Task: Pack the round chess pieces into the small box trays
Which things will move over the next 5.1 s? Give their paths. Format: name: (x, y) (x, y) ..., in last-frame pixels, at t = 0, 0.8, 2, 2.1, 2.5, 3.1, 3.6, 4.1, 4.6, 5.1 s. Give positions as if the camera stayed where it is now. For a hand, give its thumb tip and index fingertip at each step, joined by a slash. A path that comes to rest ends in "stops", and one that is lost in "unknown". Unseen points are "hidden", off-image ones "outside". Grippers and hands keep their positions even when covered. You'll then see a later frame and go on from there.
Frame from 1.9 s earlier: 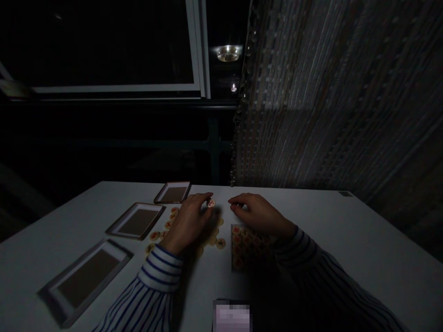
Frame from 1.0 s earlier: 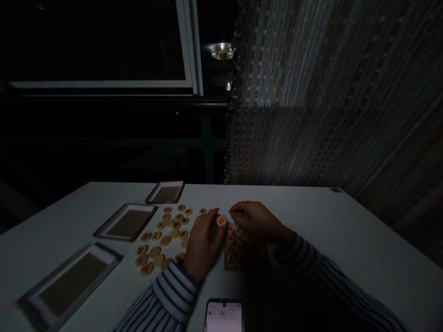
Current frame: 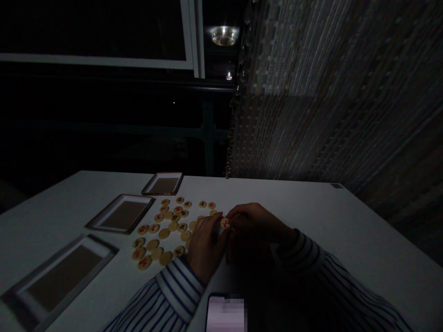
round wooden chess piece with red character: (225, 223) (228, 221) (227, 217) (228, 215) (236, 211) (243, 217) (244, 219) (243, 221) stops
left hand: (227, 229)/(223, 215) (225, 224)/(226, 219) (221, 221)/(222, 217) (222, 221)/(222, 219) (222, 226)/(224, 221) (222, 228)/(226, 223) stops
right hand: (231, 223)/(227, 221) (233, 219)/(229, 218) (230, 224)/(226, 213) (232, 222)/(228, 210) (239, 215)/(235, 210) (246, 222)/(244, 216) (247, 223)/(245, 220) (246, 224)/(243, 222) stops

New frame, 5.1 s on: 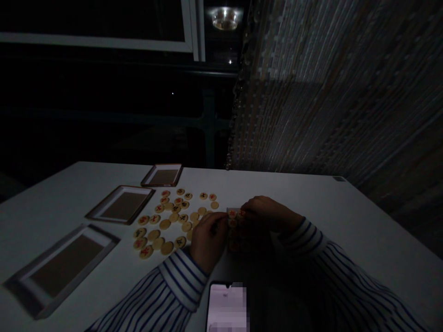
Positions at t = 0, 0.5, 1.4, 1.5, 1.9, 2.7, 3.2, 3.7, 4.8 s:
left hand: (225, 221)/(228, 216) (225, 220)/(229, 217) (224, 220)/(228, 216) (224, 220)/(228, 216) (224, 219)/(227, 215) (223, 220)/(225, 212) (184, 203)/(185, 196) (141, 198)/(146, 193) (153, 223)/(156, 217)
right hand: (245, 214)/(244, 215) (245, 214)/(244, 215) (249, 203)/(243, 199) (250, 197)/(244, 194) (252, 194)/(245, 189) (248, 198)/(242, 193) (242, 200)/(235, 196) (214, 196)/(209, 194) (160, 213)/(164, 215)

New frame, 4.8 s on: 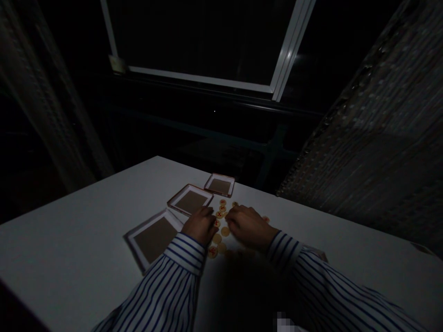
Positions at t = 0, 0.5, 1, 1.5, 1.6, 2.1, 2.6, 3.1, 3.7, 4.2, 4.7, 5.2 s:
round wooden chess piece with red character: (217, 223) (217, 223) (216, 221) (215, 208) (215, 206) (222, 207) (237, 214) (256, 222) (275, 229) (288, 232) (301, 235) (302, 239)
left hand: (217, 227)/(218, 223) (218, 225)/(217, 220) (217, 225)/(216, 220) (216, 212)/(215, 204) (216, 209)/(215, 202) (223, 212)/(220, 202) (239, 219)/(234, 207) (255, 228)/(249, 215) (275, 235)/(268, 221) (287, 239)/(281, 224) (297, 240)/(294, 228) (303, 243)/(298, 232)
right hand: (229, 220)/(228, 223) (228, 222)/(226, 222) (230, 222)/(225, 220) (234, 220)/(229, 219) (236, 221)/(230, 219) (248, 221)/(241, 215) (265, 224)/(255, 215) (285, 233)/(274, 222) (303, 236)/(290, 224) (310, 236)/(298, 224) (315, 239)/(301, 228) (314, 240)/(301, 231)

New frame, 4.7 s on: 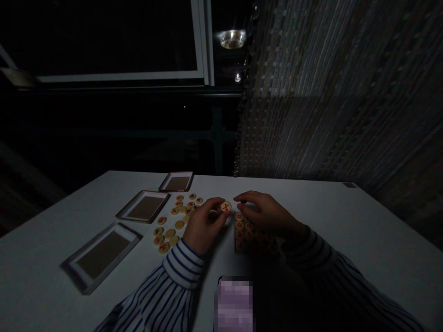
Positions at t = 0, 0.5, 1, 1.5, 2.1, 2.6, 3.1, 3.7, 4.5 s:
round wooden chess piece with red character: (226, 207) (231, 209) (234, 215) (238, 218) (240, 219) (238, 217) (240, 216) (249, 211) (256, 212)
left hand: (226, 212)/(225, 202) (234, 213)/(232, 204) (238, 219)/(234, 212) (241, 220)/(237, 215) (238, 218)/(239, 215) (235, 215)/(236, 213) (236, 217)/(237, 215) (234, 222)/(235, 219) (233, 224)/(235, 224)
right hand: (240, 206)/(232, 200) (242, 207)/(234, 202) (245, 212)/(238, 208) (243, 219)/(238, 217) (244, 217)/(239, 216) (240, 224)/(236, 216) (242, 222)/(239, 216) (253, 216)/(248, 210) (260, 215)/(256, 213)

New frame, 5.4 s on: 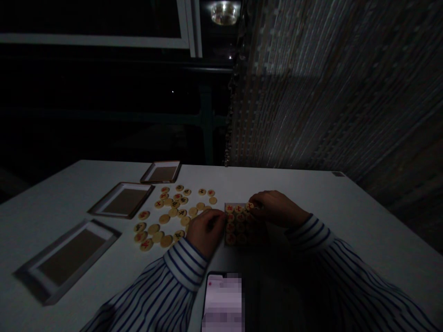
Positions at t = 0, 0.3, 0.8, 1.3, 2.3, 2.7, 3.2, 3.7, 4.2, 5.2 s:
left hand: (224, 217)/(226, 217) (224, 217)/(226, 218) (224, 216)/(226, 217) (224, 217)/(226, 217) (224, 217)/(226, 217) (225, 217)/(226, 217) (224, 217)/(226, 217) (222, 215)/(224, 215) (210, 203)/(210, 202) (169, 175)/(172, 174)
right hand: (253, 209)/(252, 207) (253, 208)/(250, 206) (252, 209)/(252, 207) (252, 208)/(250, 207) (253, 209)/(250, 208) (253, 209)/(250, 209) (256, 196)/(252, 196) (255, 192)/(250, 191) (253, 193)/(248, 187) (227, 175)/(223, 174)

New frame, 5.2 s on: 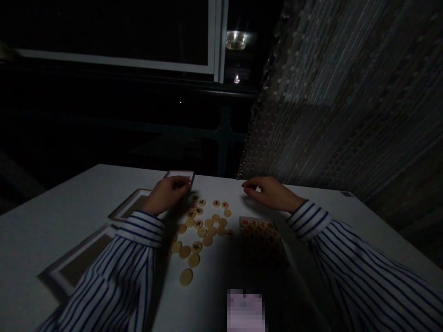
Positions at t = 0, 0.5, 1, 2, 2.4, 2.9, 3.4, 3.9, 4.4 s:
round wooden chess piece with red character: (193, 210) (193, 210) (193, 210) (193, 205) (192, 199) (193, 194) (198, 192) (205, 193) (222, 207)
left hand: (191, 186)/(192, 184) (188, 203)/(189, 203) (185, 203)/(184, 206) (180, 205)/(184, 206) (179, 199)/(185, 197) (189, 189)/(194, 192) (196, 190)/(201, 194) (204, 190)/(209, 193) (220, 202)/(224, 202)
right hand: (247, 190)/(241, 188) (217, 193)/(215, 191) (195, 205)/(198, 205) (193, 208)/(195, 206) (193, 201)/(192, 196) (194, 198)/(192, 189) (198, 197)/(198, 187) (216, 199)/(217, 184) (240, 207)/(239, 197)

